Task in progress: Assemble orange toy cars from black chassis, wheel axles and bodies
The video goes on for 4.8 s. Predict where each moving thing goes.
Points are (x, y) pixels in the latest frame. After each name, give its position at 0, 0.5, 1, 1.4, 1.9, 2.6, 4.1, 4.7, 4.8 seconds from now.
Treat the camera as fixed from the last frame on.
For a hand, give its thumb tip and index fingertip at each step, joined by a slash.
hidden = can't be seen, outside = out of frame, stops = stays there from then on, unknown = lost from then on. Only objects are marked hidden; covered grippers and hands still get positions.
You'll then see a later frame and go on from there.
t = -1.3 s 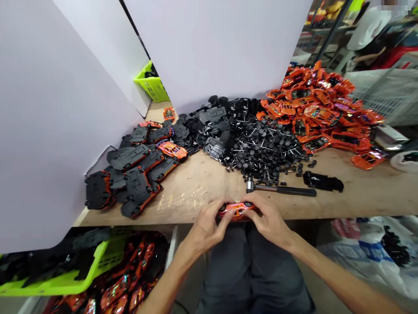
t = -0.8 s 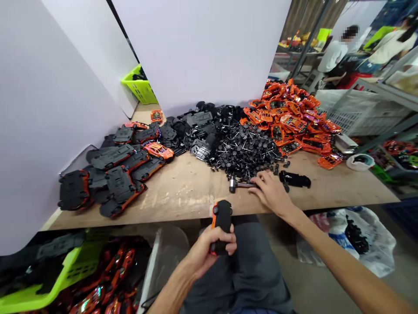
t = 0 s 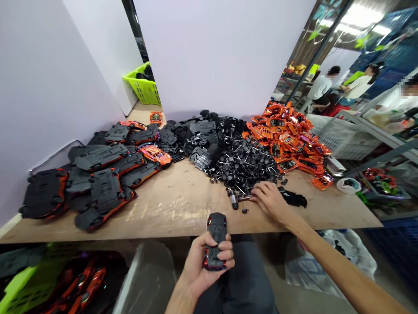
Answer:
orange toy car: (216, 241) (216, 241) (216, 242) (215, 242) (216, 243) (204, 234) (143, 184) (87, 142) (87, 142)
small hammer with black grip: (256, 196) (263, 173) (251, 226) (256, 213) (250, 212) (240, 208) (244, 208) stops
left hand: (215, 244)/(224, 237) (217, 242)/(225, 235) (215, 246)/(225, 238) (214, 246)/(224, 238) (215, 245)/(225, 239) (214, 240)/(208, 226) (139, 188)/(130, 186) (198, 171)/(195, 163) (199, 164)/(196, 159)
right hand: (251, 197)/(249, 194) (259, 166)/(256, 173) (248, 226)/(232, 214) (253, 224)/(235, 212) (247, 219)/(229, 209) (237, 207)/(228, 202) (243, 212)/(242, 200) (231, 195)/(225, 200) (233, 194)/(227, 199)

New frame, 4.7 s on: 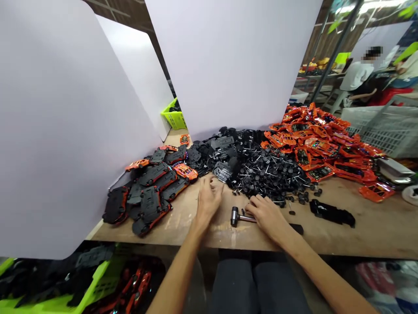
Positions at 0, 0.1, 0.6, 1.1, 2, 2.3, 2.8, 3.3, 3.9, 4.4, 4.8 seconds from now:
black car chassis: (223, 172) (221, 171) (207, 164) (217, 212) (251, 240) (265, 238) (257, 229) (244, 244) (232, 238) (237, 241) (235, 242)
orange car body: (321, 173) (321, 173) (321, 173) (321, 173) (321, 173) (321, 173) (341, 183) (354, 199) (243, 205) (236, 233) (235, 232)
wheel axle with black wheels: hidden hidden (273, 191) (267, 183) (266, 242) (281, 241) (272, 233) (259, 244) (244, 237) hidden hidden
left hand: (220, 184)/(217, 176) (220, 177)/(217, 172) (206, 160)/(199, 160) (206, 202)/(200, 205) (242, 232)/(237, 231) (258, 231)/(246, 232) (251, 223)/(240, 223) (238, 234)/(229, 237) (221, 231)/(218, 235) (218, 222)/(224, 226) (229, 227)/(223, 233)
right hand: (254, 207)/(248, 211) (255, 206)/(250, 211) (270, 194)/(267, 191) (265, 184)/(264, 182) (293, 221)/(286, 211) (347, 183)/(340, 174) (349, 179)/(344, 181) (328, 203)/(330, 191) (244, 219)/(242, 202) (239, 248)/(232, 223) (238, 249)/(231, 225)

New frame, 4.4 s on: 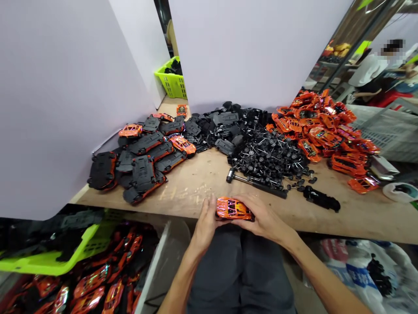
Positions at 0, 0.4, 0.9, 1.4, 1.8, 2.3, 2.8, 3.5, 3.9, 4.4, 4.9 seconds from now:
small hammer with black grip: (256, 184) (256, 184) (256, 184) (256, 184) (256, 184) (256, 184) (256, 184) (256, 184) (249, 185) (258, 171) (263, 199)
black car chassis: (234, 216) (232, 216) (231, 217) (240, 211) (249, 210) (240, 211) (236, 213) (233, 221) (228, 230) stops
orange car body: (233, 208) (231, 207) (231, 207) (242, 204) (251, 203) (244, 205) (238, 206) (231, 217) (220, 245) stops
left hand: (218, 197)/(221, 202) (227, 203)/(220, 208) (228, 204)/(220, 203) (239, 209)/(242, 202) (248, 214)/(242, 207) (248, 212)/(241, 201) (238, 204)/(235, 205) (233, 231)/(231, 218) (230, 232)/(236, 224) (230, 231)/(237, 227) (227, 233)/(237, 226)
right hand: (235, 222)/(231, 199) (234, 223)/(229, 201) (236, 220)/(234, 196) (249, 207)/(248, 200) (248, 206)/(247, 199) (246, 217)/(256, 193) (248, 208)/(242, 204) (243, 190)/(238, 188) (236, 181)/(237, 181) (250, 160)/(246, 164) (250, 197)/(237, 186)

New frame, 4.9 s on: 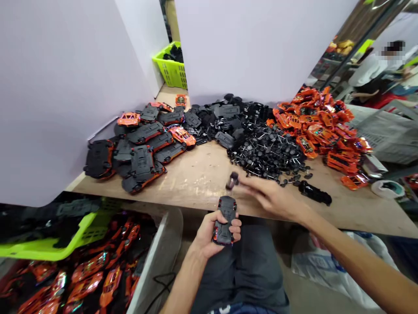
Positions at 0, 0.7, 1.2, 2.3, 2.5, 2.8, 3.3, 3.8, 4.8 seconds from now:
small hammer with black grip: (260, 191) (264, 191) (267, 193) (271, 193) stops
black car chassis: (225, 220) (225, 218) (227, 218) (239, 206) (240, 208) (229, 201) (153, 142) (139, 110) (139, 110)
orange car body: (216, 231) (216, 228) (218, 227) (241, 201) (242, 202) (235, 200) hidden hidden hidden
black car chassis: (225, 139) (225, 139) (225, 139) (225, 139) (225, 139) (225, 139) (225, 139) (224, 139) (203, 144)
left hand: (225, 221)/(234, 215) (224, 219)/(233, 212) (228, 218)/(234, 213) (243, 210)/(244, 198) (246, 207)/(243, 197) (232, 190)/(239, 194) (154, 140)/(154, 145) (220, 134)/(210, 130) (199, 126)/(200, 129)
right hand: (249, 189)/(236, 178) (254, 197)/(237, 188) (253, 196)/(242, 188) (253, 206)/(249, 199) (251, 207)/(256, 190) (268, 180)/(261, 168) (270, 201)/(266, 195) (267, 187)/(262, 182) (280, 169)/(272, 169)

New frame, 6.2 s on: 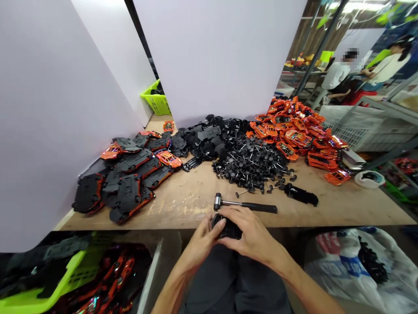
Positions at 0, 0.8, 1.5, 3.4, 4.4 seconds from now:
black car chassis: (227, 227) (220, 222) (225, 218) (223, 222) (218, 223)
orange car body: (338, 177) (338, 177) (338, 177) (224, 213) (217, 214)
wheel axle with black wheels: (230, 208) (232, 221) hidden hidden hidden
left hand: (225, 220)/(223, 212) (213, 218)/(210, 218) (226, 218)/(218, 215) (210, 203)/(211, 208) (216, 207)/(207, 212)
right hand: (219, 241)/(216, 212) (237, 198)/(233, 192) (219, 237)/(216, 209) (225, 222)/(215, 206) (218, 230)/(215, 206)

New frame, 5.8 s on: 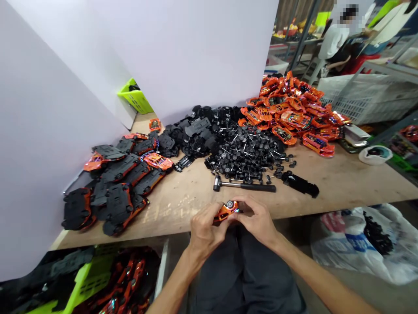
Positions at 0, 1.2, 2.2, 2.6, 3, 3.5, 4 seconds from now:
small hammer with black grip: (244, 186) (244, 186) (249, 209) (249, 208) (248, 211) (257, 207) (242, 207)
black car chassis: (227, 216) (227, 220) (215, 238) (214, 236) (214, 235) (216, 234) (218, 244)
orange car body: (227, 210) (227, 214) (206, 253) (206, 251) (206, 250) (207, 251) (231, 255)
left hand: (232, 216)/(227, 208) (221, 232)/(220, 210) (214, 240)/(225, 228) (213, 239)/(224, 225) (214, 237)/(223, 225) (215, 237)/(223, 224) (224, 241)/(229, 236)
right hand: (234, 212)/(234, 201) (221, 215)/(221, 209) (246, 213)/(222, 209) (247, 215)/(226, 207) (244, 211)/(225, 206) (251, 212)/(232, 205) (236, 207)/(223, 201)

